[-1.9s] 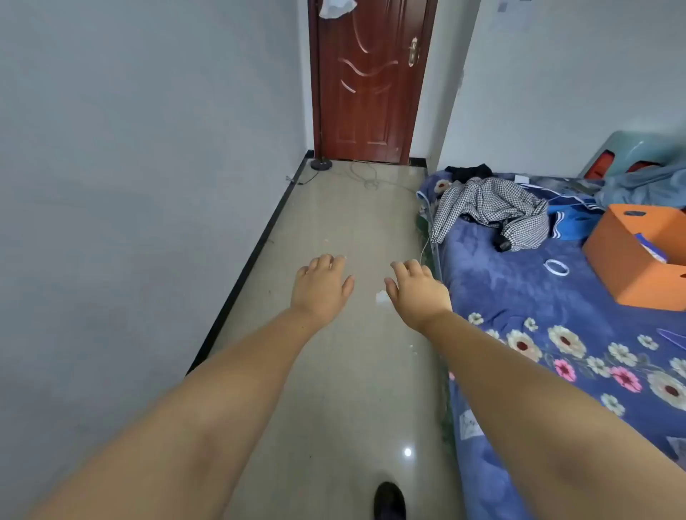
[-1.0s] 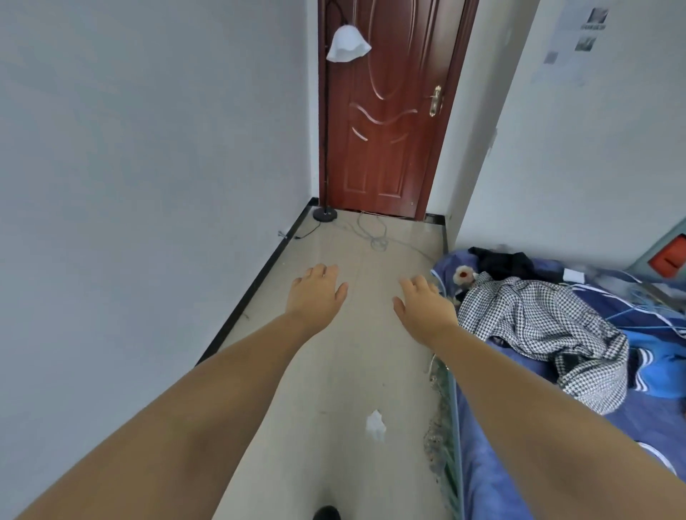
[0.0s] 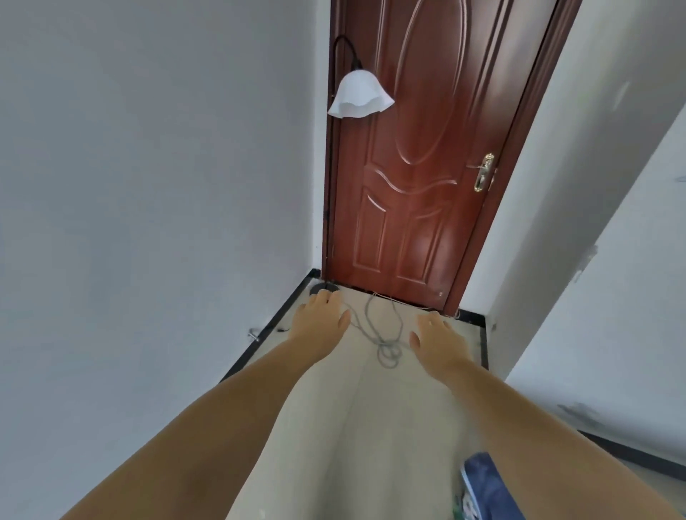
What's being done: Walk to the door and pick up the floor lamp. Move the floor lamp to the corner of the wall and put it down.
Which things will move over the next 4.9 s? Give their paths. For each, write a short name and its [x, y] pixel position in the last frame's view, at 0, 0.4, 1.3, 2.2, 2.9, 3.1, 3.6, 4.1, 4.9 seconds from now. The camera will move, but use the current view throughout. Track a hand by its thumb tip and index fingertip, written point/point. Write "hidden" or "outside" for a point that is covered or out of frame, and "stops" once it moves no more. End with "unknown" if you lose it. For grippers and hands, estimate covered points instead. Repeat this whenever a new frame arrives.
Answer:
black floor lamp with white shade: [329, 193] [329, 193] [329, 193] [322, 218] [319, 218] [316, 221] [316, 211] [305, 175] [199, 263]
black lamp power cord with switch and plug: [283, 330] [283, 330] [283, 330] [331, 233] [347, 227] [344, 238] [336, 218] [330, 186] [243, 263]
left hand: [344, 309]/[338, 297] [348, 222]/[344, 217] [351, 190]/[346, 191] [331, 222]/[330, 226] [326, 222]/[328, 225] [326, 222]/[327, 226] [326, 212]/[327, 216] [319, 178]/[322, 182] [235, 261]/[252, 262]
right hand: [413, 331]/[419, 325] [389, 239]/[392, 232] [376, 202]/[376, 200] [329, 254]/[332, 250] [332, 239]/[332, 239] [322, 245]/[321, 245] [322, 235]/[326, 234] [315, 208]/[322, 210] [251, 317]/[257, 324]

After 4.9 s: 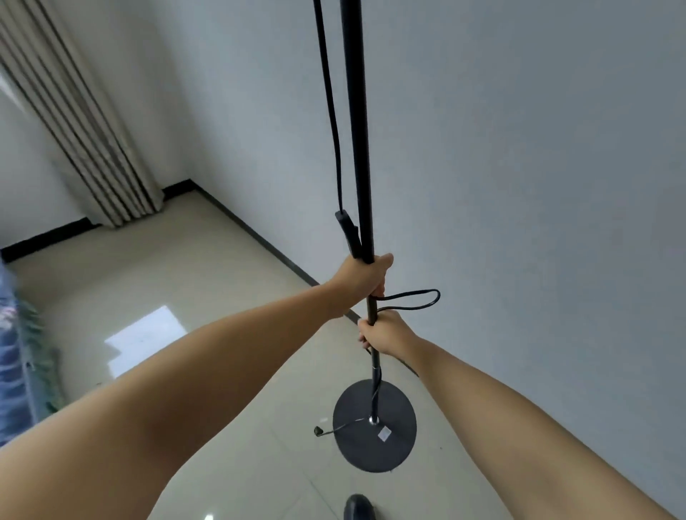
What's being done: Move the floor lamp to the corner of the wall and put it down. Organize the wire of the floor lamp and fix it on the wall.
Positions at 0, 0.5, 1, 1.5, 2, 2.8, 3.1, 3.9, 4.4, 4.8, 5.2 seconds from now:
black floor lamp with white shade: [366, 220] [145, 127] [70, 82] [83, 67] [91, 70] [145, 121] stops
black lamp power cord with switch and plug: [429, 296] [238, 195] [161, 146] [148, 120] [143, 116] [179, 147] [182, 142] [191, 142] [199, 144] stops
left hand: [388, 263]/[378, 279] [177, 156]/[172, 168] [96, 104]/[92, 114] [98, 81]/[94, 89] [104, 84]/[100, 94] [152, 126]/[151, 131] [154, 125]/[154, 132] [174, 137]/[175, 137] [185, 138]/[187, 139] [189, 141]/[188, 142] [190, 143]/[188, 142]
right hand: [364, 321]/[360, 334] [186, 220]/[189, 233] [110, 159]/[113, 169] [107, 126]/[111, 130] [110, 118]/[108, 115] [157, 154]/[158, 155] [156, 152]/[160, 155] [186, 141]/[184, 145] [193, 142]/[192, 146] [194, 139]/[193, 144] [196, 149]/[192, 153]

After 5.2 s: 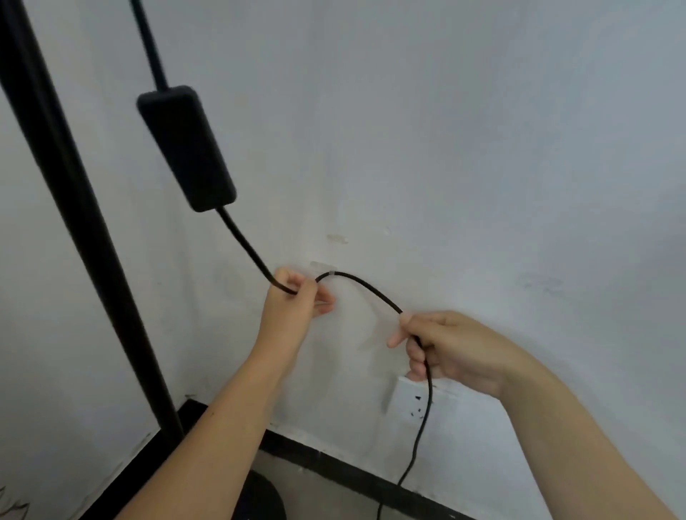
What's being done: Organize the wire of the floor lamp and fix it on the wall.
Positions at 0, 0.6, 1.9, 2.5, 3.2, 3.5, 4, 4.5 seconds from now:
black lamp power cord with switch and plug: [362, 283] [449, 271] [468, 267] [467, 265] [468, 263] [466, 258] [476, 254] [480, 252]
left hand: [310, 283]/[310, 284] [321, 275]/[330, 272] [321, 273]/[327, 272] stops
right hand: [396, 320]/[391, 346] [588, 285]/[581, 301] [568, 413]/[549, 420] [553, 412]/[538, 434] [498, 435]/[479, 453] [448, 493]/[447, 501] [441, 471]/[436, 471] [441, 473]/[442, 469]

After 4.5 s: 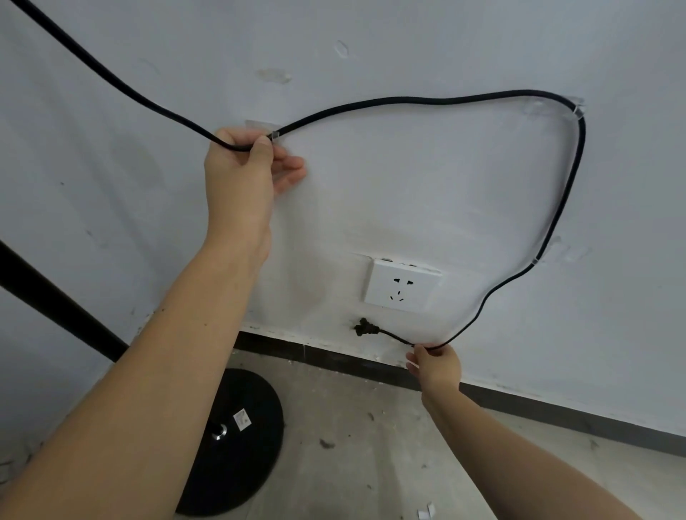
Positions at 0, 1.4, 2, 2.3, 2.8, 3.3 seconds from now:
left hand: [264, 146]/[267, 141] [266, 127]/[272, 141] stops
right hand: [420, 347]/[421, 344] [414, 346]/[414, 350] [415, 342]/[414, 343] [418, 341]/[415, 343] [406, 344]/[404, 344] [400, 339]/[399, 342]

